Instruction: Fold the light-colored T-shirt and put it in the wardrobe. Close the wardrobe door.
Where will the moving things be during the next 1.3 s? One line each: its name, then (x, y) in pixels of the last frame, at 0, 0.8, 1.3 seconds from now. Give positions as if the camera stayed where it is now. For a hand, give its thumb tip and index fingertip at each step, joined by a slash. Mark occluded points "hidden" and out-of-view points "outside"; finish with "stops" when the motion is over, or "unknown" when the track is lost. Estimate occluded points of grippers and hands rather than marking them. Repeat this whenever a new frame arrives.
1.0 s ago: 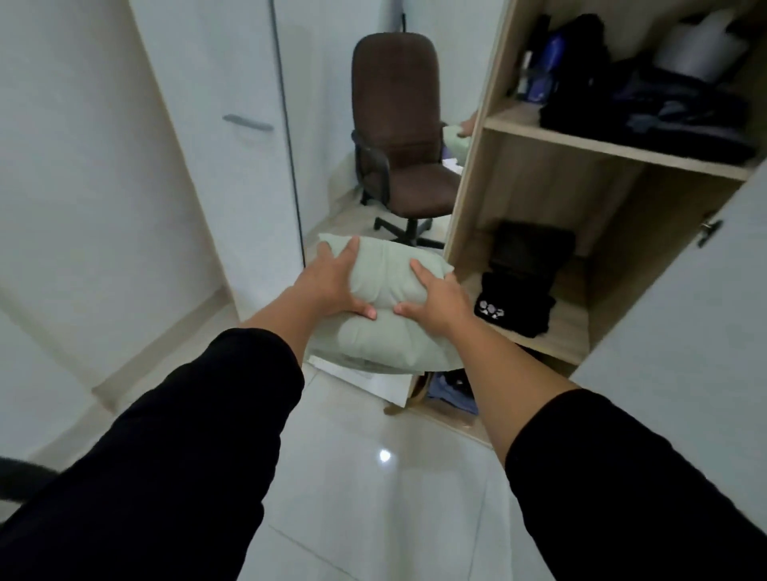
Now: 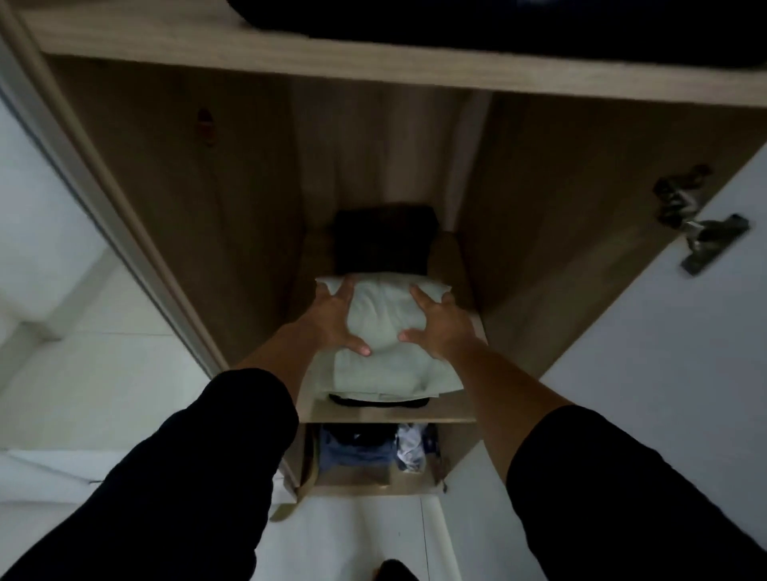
light green folded T-shirt: (386, 338) (390, 353) (390, 353)
left hand: (374, 353)/(348, 271) (353, 341)/(329, 291) outside/(219, 346)
right hand: (397, 332)/(414, 281) (405, 313)/(425, 276) outside

